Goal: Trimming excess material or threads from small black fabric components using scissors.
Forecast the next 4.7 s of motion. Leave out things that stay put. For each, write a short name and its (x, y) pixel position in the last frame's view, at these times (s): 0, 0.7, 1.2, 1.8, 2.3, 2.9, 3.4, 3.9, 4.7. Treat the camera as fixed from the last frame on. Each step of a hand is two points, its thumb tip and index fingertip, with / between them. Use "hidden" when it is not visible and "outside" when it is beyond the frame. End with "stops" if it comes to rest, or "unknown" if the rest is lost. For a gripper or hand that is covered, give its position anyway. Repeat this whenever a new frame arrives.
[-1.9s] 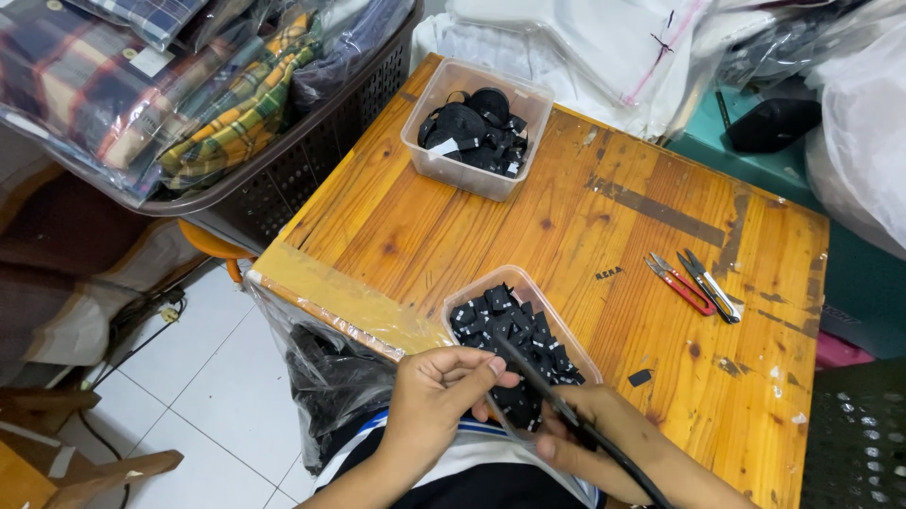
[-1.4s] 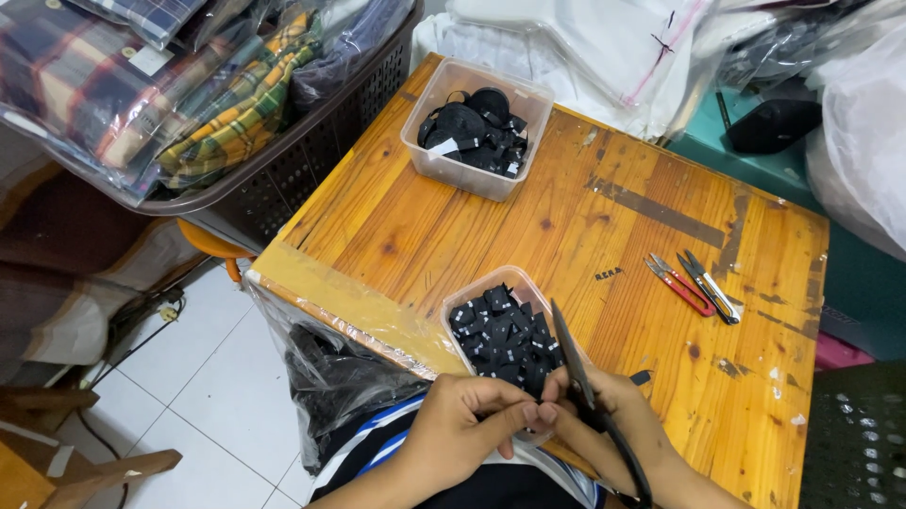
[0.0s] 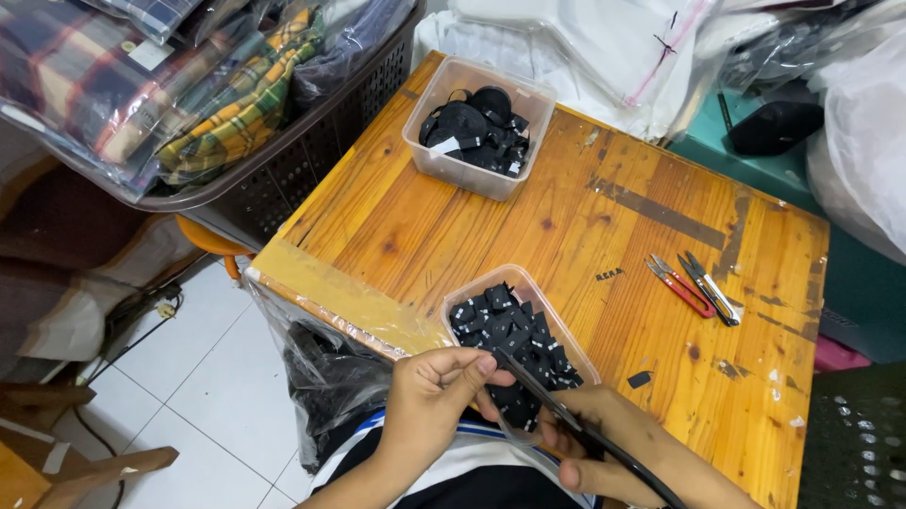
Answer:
large black scissors: (583, 430) (577, 425) (577, 426) (588, 402) (619, 384) (593, 422) (579, 424) stops
black fabric label strip: (495, 362) (498, 369) (499, 367) (537, 414) (540, 394) (488, 339) (499, 364) stops
left hand: (492, 358)/(503, 365) (497, 364)/(504, 372) (498, 361)/(507, 369) (529, 406)/(529, 369) (528, 400)/(531, 400) (476, 352)/(481, 347) (496, 367)/(500, 368) stops
right hand: (559, 472)/(560, 452) (537, 439)/(572, 450) (535, 439)/(571, 450) (534, 413)/(545, 414) (571, 380)/(570, 389) (548, 458)/(567, 449) (533, 443)/(559, 454) (529, 435)/(571, 450) (525, 431)/(572, 441)

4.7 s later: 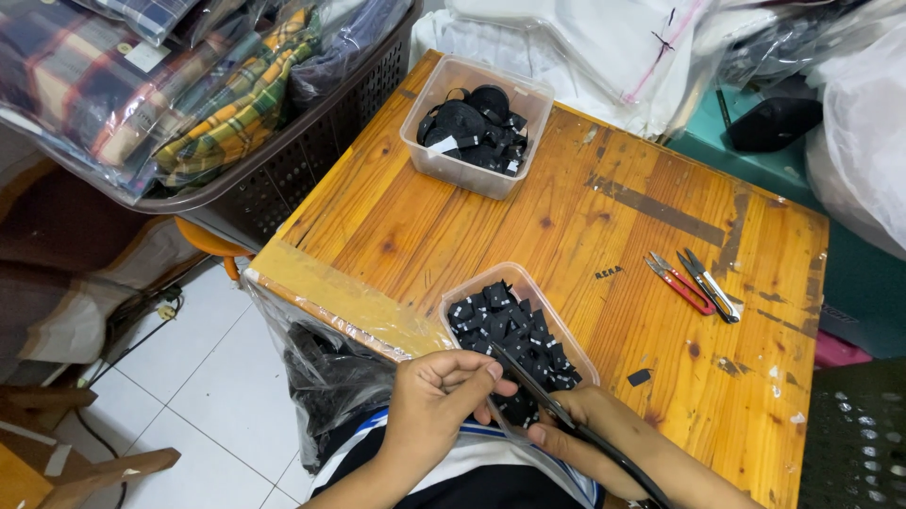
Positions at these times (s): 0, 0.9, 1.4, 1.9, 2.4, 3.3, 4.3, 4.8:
large black scissors: (572, 424) (583, 402) (608, 391) (586, 426) (574, 423) (573, 423) (593, 402) (613, 382)
black fabric label strip: (500, 369) (532, 406) (537, 388) (493, 349) (503, 368) (503, 368) (537, 401) (544, 390)
left hand: (495, 367)/(501, 371) (533, 406)/(536, 415) (521, 398)/(524, 396) (486, 360)/(485, 362) (504, 370)/(505, 379) (502, 372)/(503, 375) (538, 411)/(538, 402) (530, 399)/(539, 398)
right hand: (525, 429)/(572, 439) (533, 405)/(544, 414) (558, 419)/(567, 395) (536, 472)/(566, 446) (522, 446)/(555, 448) (525, 435)/(563, 444) (546, 403)/(552, 408) (570, 381)/(567, 389)

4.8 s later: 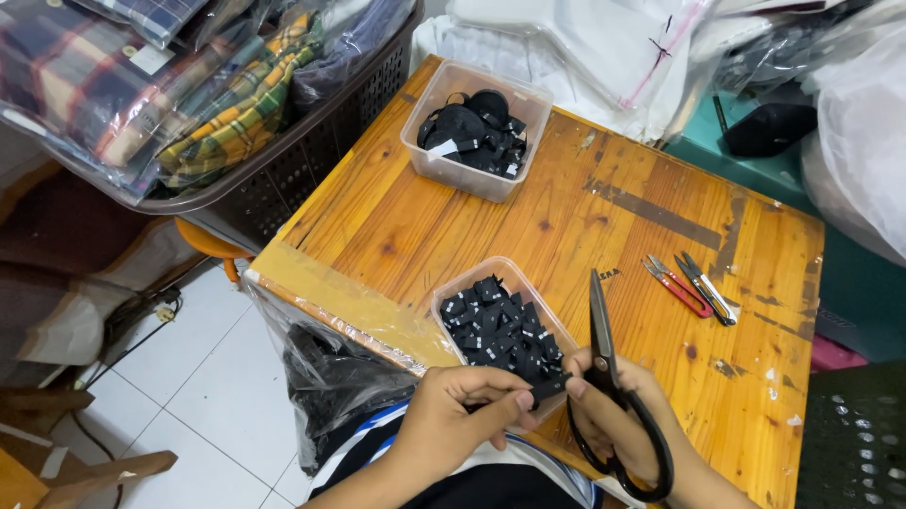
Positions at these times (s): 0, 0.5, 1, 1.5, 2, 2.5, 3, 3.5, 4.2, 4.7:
large black scissors: (612, 382) (599, 414) (580, 420) (571, 421) (567, 422) (567, 421) (594, 398) (606, 386) (601, 412) (569, 417)
black fabric label strip: (544, 389) (495, 340) (503, 355) (502, 359) (501, 361) (501, 361) (527, 394) (539, 389) (491, 342) (498, 354)
left hand: (530, 398)/(538, 397) (484, 352)/(490, 356) (497, 359)/(503, 365) (496, 360)/(504, 368) (497, 360)/(504, 368) (498, 359)/(503, 369) (524, 382)/(527, 401) (535, 399)/(535, 403) (481, 351)/(490, 346) (493, 359)/(502, 363)
right hand: (569, 380)/(566, 389) (548, 451)/(571, 432) (530, 444)/(562, 447) (522, 438)/(563, 442) (521, 435)/(564, 439) (524, 430)/(562, 442) (538, 403)/(544, 398) (559, 382)/(559, 388) (560, 440)/(563, 427) (534, 435)/(550, 451)

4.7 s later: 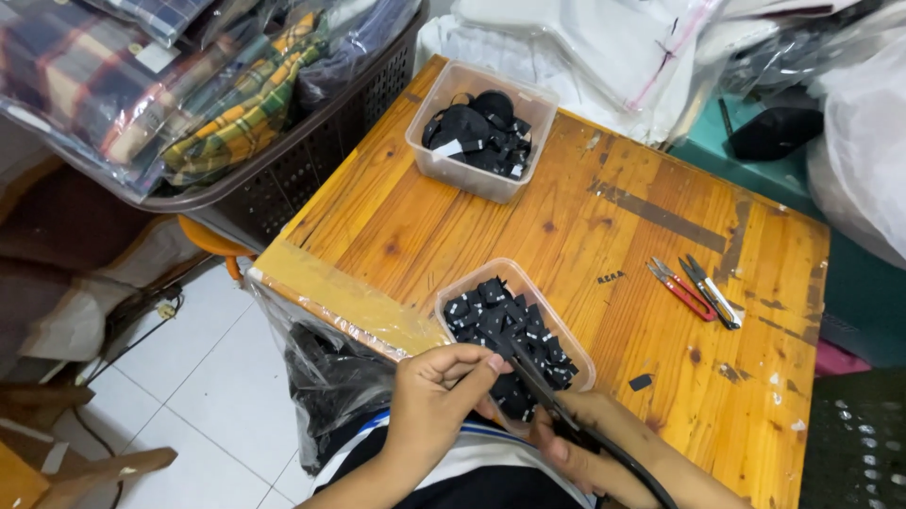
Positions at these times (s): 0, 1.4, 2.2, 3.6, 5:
large black scissors: (572, 421) (583, 405) (616, 390) (574, 424) (572, 424)
black fabric label strip: (501, 358) (523, 399) (545, 400) (503, 366) (503, 368)
left hand: (496, 362)/(504, 367) (511, 385)/(520, 387) (536, 410)/(539, 417) (501, 369)/(509, 374) (499, 367)/(506, 374)
right hand: (538, 439)/(552, 455) (535, 405)/(538, 406) (571, 383)/(569, 395) (524, 453)/(563, 448) (527, 444)/(575, 444)

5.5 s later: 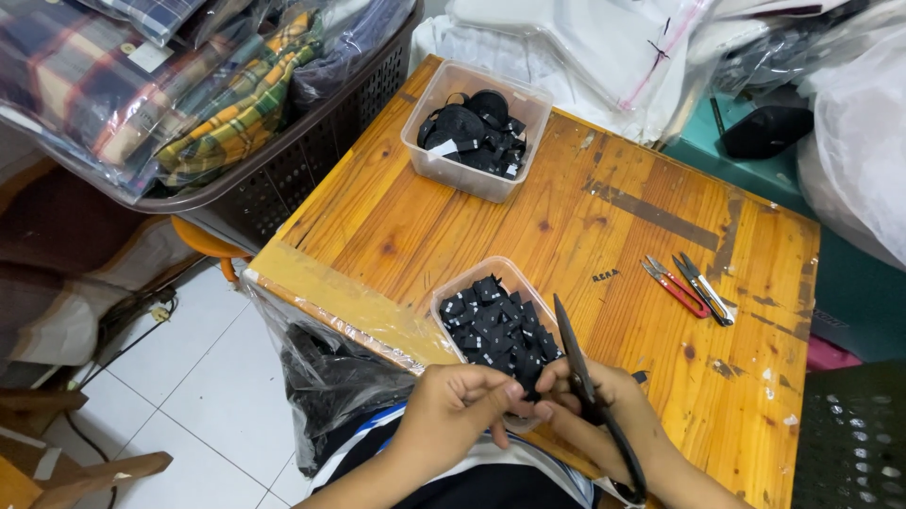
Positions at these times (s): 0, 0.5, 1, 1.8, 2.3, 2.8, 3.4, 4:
large black scissors: (590, 399) (636, 379) (623, 373) (587, 422) (561, 421) (557, 420) stops
black fabric label strip: (524, 394) (551, 383) (548, 379) (485, 334) (492, 351) stops
left hand: (520, 388)/(530, 403) (533, 399)/(534, 394) (530, 397)/(530, 404) (471, 345)/(476, 339) (492, 357)/(498, 359) stops
right hand: (537, 407)/(541, 399) (595, 375)/(598, 379) (581, 365)/(579, 372) (544, 451)/(562, 460) (529, 427)/(530, 459) (517, 424)/(549, 451) (515, 421)/(551, 450) (513, 421)/(553, 443)

